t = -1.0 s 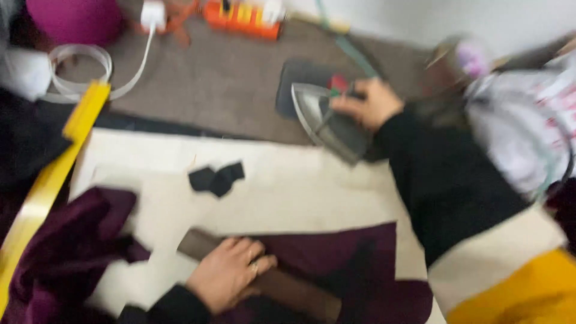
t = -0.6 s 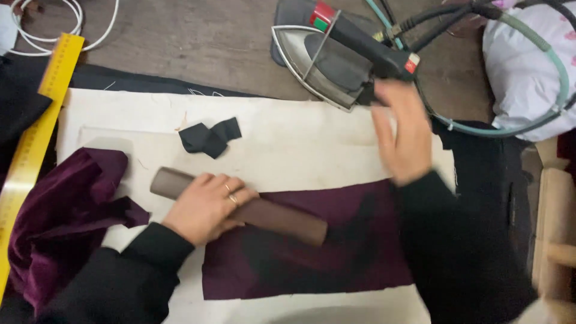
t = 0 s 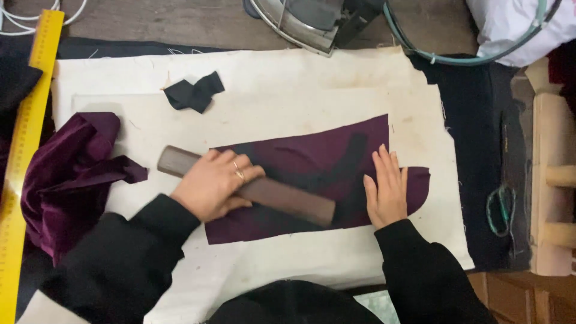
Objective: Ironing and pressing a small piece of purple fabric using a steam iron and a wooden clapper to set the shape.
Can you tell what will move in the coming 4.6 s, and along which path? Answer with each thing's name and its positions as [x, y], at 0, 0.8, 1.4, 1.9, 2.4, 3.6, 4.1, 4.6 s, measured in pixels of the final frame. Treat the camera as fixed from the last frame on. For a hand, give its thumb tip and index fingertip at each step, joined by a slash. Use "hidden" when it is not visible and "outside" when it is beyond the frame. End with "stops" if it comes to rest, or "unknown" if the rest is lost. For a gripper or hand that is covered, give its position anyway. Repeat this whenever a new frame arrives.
dark brown wooden clapper: [247, 186] [115, 198] [118, 208] stops
left hand: [248, 207]/[260, 173] [137, 208]/[87, 199] [276, 183]/[268, 153] [245, 169]/[264, 168] [272, 176]/[264, 147] [302, 199]/[296, 165] [242, 186]/[225, 154] [220, 166]/[211, 165]
right hand: [367, 178]/[373, 155] [238, 201]/[243, 164] [277, 190]/[278, 160] [305, 164]/[283, 173] [286, 186]/[285, 159] [311, 186]/[318, 155] [346, 163]/[353, 138] [373, 143]/[381, 148]

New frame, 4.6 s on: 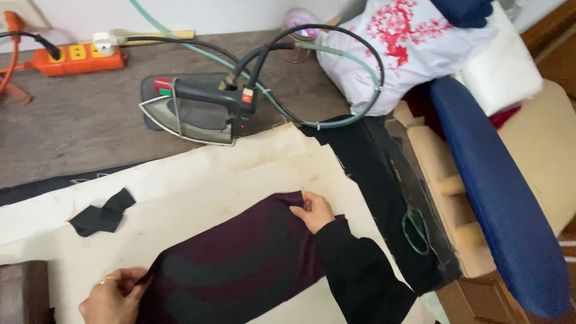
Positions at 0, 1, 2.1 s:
purple fabric piece with black strips: [239, 263] [509, 251] [515, 191]
left hand: [149, 276]/[140, 277] [455, 147]/[467, 143] [340, 208]/[340, 199]
right hand: [292, 208]/[300, 210] outside [466, 217]/[460, 216]

